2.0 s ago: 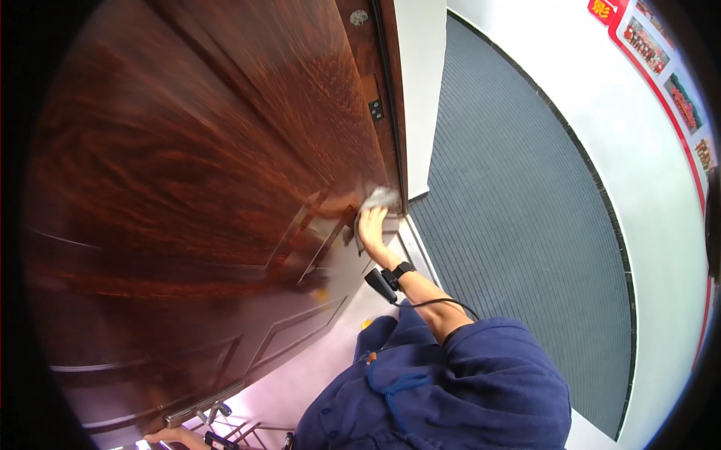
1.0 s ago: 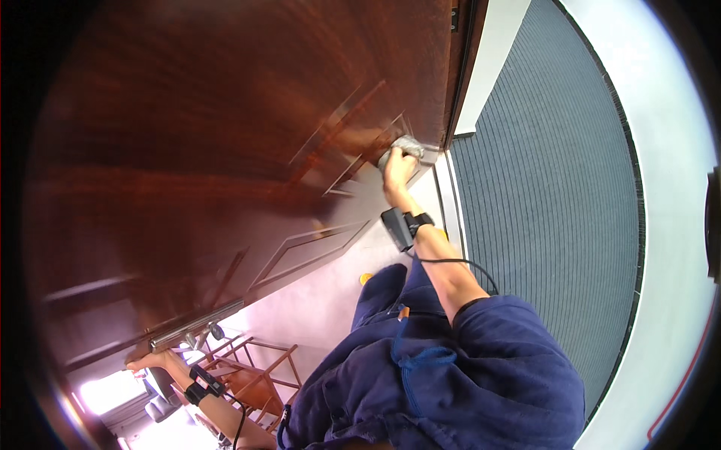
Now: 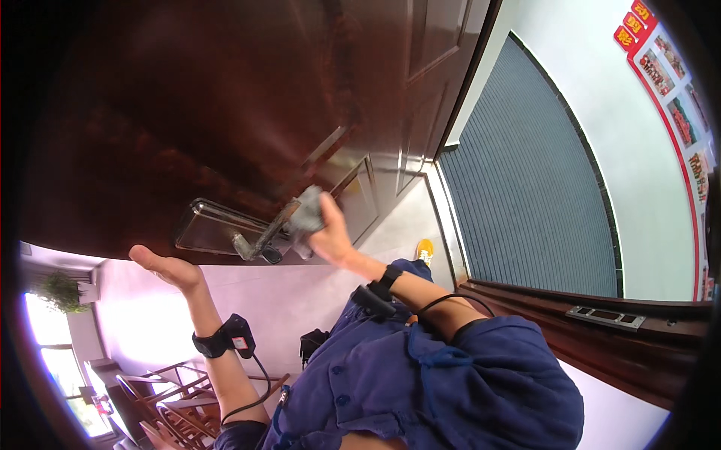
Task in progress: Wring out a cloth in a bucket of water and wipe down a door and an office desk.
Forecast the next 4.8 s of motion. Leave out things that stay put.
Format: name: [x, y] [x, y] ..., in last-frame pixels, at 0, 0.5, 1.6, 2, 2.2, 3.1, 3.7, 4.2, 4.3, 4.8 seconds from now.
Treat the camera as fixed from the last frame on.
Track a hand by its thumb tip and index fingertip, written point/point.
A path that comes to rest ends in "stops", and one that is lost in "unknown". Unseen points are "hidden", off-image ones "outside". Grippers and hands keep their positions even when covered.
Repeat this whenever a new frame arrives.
gray cleaning cloth: [304, 216] [331, 210] [313, 245] [336, 242] [341, 243] [355, 194] [428, 233] [486, 248] [492, 240] [508, 282]
dark wooden door: [265, 118] [251, 126] [246, 145] [288, 151] [312, 145] [300, 110] [303, 105] [396, 72] stops
left hand: [130, 255]/[132, 225] [138, 259]/[131, 248] [161, 251]/[173, 238] [127, 282]/[141, 252] [123, 277]/[132, 249] [125, 274]/[140, 239] [157, 217]/[156, 205] [314, 183]/[316, 163] [411, 204]/[417, 190] [515, 252]/[529, 271]
right hand: [308, 220]/[311, 198] [331, 215]/[347, 200] [307, 235]/[305, 221] [352, 229]/[337, 234] [359, 235]/[343, 236] [347, 195]/[352, 195] [449, 217]/[436, 212] [497, 236]/[492, 228] [505, 233]/[498, 221] [576, 374]/[586, 364]

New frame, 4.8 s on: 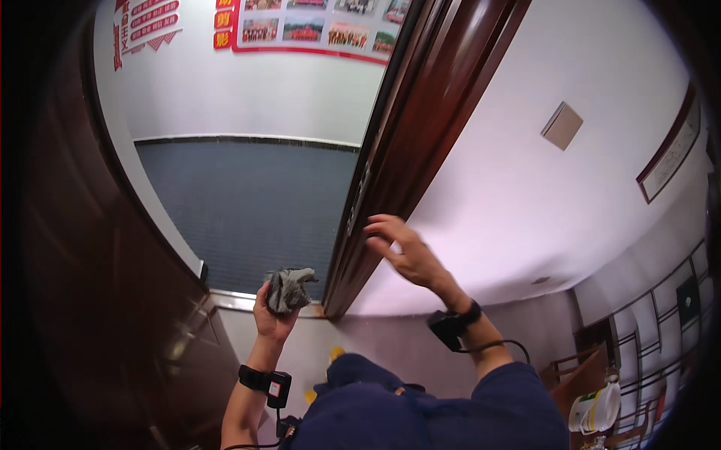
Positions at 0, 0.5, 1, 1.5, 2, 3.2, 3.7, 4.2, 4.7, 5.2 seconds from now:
gray cleaning cloth: [288, 290] [420, 180] [508, 43] [416, 5] [356, 180] [357, 206] [356, 223] [343, 237] [324, 248] [338, 213]
left hand: [265, 278]/[285, 270] [405, 197]/[425, 181] [479, 71]/[488, 42] [407, 4]/outside [352, 186]/[362, 170] [351, 198]/[362, 202] [364, 242]/[365, 213] [349, 262]/[356, 232] [321, 239]/[321, 235] [331, 215]/[341, 211]
right hand: [372, 247]/[370, 234] [456, 242]/[452, 236] [471, 231]/[467, 226] [432, 116]/[458, 92] [426, 117]/[439, 92] [420, 111]/[448, 86] [421, 121]/[446, 92] [431, 112]/[462, 91] [426, 113]/[452, 89] [456, 106]/[495, 89]

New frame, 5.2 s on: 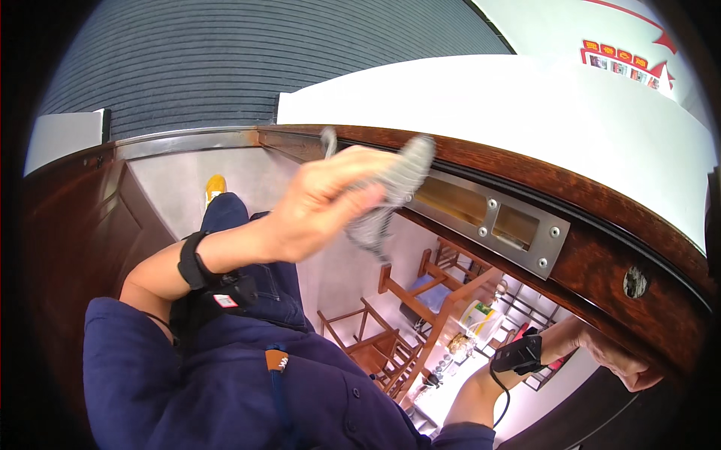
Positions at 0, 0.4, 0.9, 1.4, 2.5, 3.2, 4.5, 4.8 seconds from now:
gray cleaning cloth: [392, 186] [356, 182] [380, 253] [398, 243] [303, 169] [347, 174] [426, 206] [479, 216]
left hand: [376, 191]/[397, 173] [404, 225]/[445, 196] [464, 261]/[472, 210] [449, 249]/[462, 245] [315, 147]/[333, 132] [357, 216]/[377, 182] [440, 253]/[490, 213] [472, 269]/[543, 236]
right hand: [652, 351]/[661, 356] [648, 346]/[661, 364] [652, 363]/[669, 351] [653, 353]/[660, 365] [656, 352]/[670, 352] [655, 344]/[666, 349] [650, 316]/[666, 350] [657, 337]/[664, 348]

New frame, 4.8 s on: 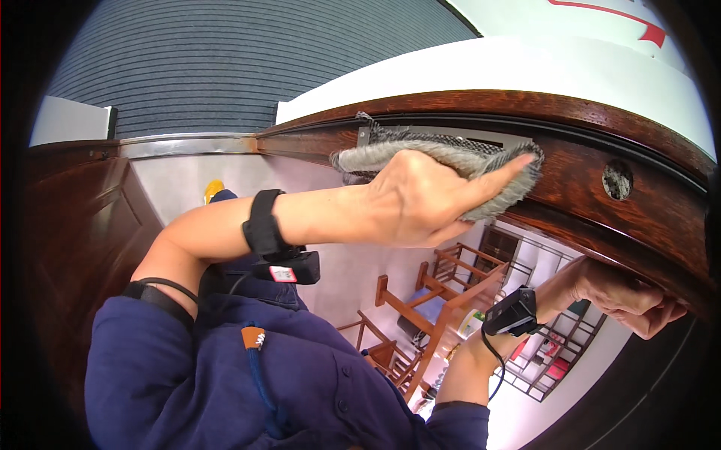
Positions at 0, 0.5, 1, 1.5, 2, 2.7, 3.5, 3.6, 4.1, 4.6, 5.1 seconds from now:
gray cleaning cloth: [451, 161] [332, 156] [571, 128] [660, 196] [586, 140] [477, 185] [489, 169] [495, 243] [392, 326] [403, 360] [441, 330]
left hand: [453, 221]/[511, 167] [344, 187]/[355, 150] [585, 232]/[662, 185] [611, 230]/[692, 221] [556, 163]/[632, 160] [475, 213]/[542, 187] [506, 212]/[596, 180] [476, 242]/[538, 227] [404, 327]/[417, 327] [422, 354]/[427, 353] [445, 314]/[447, 315]
right hand: [662, 267]/[674, 294] [662, 270]/[669, 292] [658, 298]/[665, 299] [660, 304]/[665, 304] [653, 294]/[661, 291] [654, 292]/[661, 290] [652, 285]/[660, 286] [649, 255]/[659, 260] [401, 326]/[386, 305] [395, 364]/[388, 362] [444, 341]/[443, 338]

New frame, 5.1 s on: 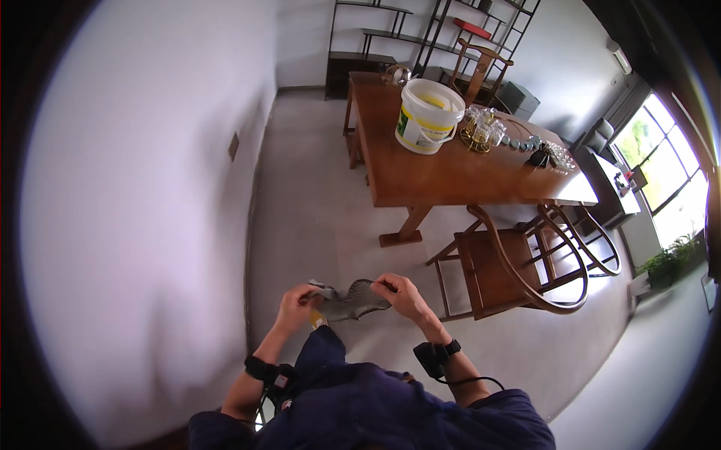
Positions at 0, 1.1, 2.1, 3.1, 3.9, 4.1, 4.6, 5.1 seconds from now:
gray cleaning cloth: [349, 300] [432, 81] [424, 140] [427, 99] [426, 112] [434, 111] [430, 103] [423, 114]
left hand: [320, 300]/[323, 292] [346, 126]/[348, 126] [351, 103]/[354, 105] [429, 94]/[429, 109] [436, 106]/[437, 118] [440, 104]/[442, 114] [443, 98]/[449, 106] [435, 115]/[434, 118]
right hand: [370, 292]/[371, 285] [446, 73]/[455, 70] [431, 140]/[426, 136] [430, 100]/[435, 99] [436, 104]/[429, 104] [443, 103]/[437, 100] [437, 95]/[434, 96] [419, 111]/[421, 114]

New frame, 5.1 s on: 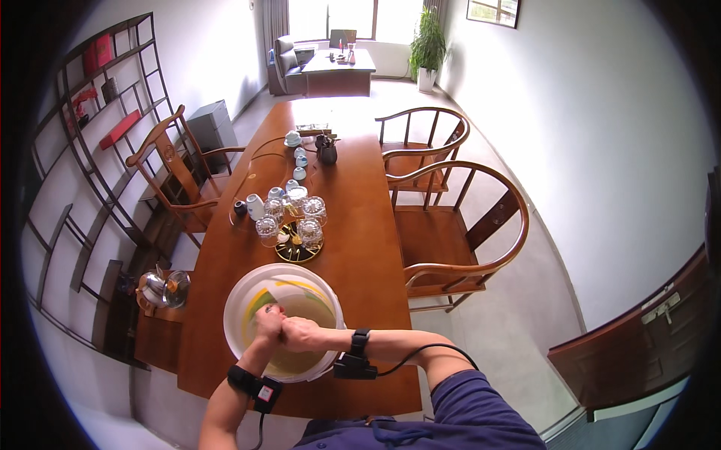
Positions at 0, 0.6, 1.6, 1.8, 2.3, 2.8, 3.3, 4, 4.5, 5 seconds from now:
gray cleaning cloth: [279, 330] [277, 329] [542, 422] [568, 403] [596, 316] [608, 264] [599, 211] [545, 176] [541, 161] [517, 134]
left hand: [277, 305]/[282, 309] [270, 301]/[285, 309] [550, 407]/[539, 414] [578, 387]/[561, 392] [595, 298]/[596, 304] [613, 243]/[613, 249] [598, 191]/[599, 197] [540, 171]/[538, 169] [535, 157]/[532, 158] [511, 129]/[508, 130]
right hand: [280, 340]/[282, 335] [277, 352]/[286, 344] [558, 416]/[547, 418] [583, 398]/[571, 402] [617, 317]/[610, 315] [617, 272]/[610, 270] [607, 222]/[601, 218] [554, 176]/[550, 179] [551, 161]/[548, 163] [525, 134]/[524, 135]

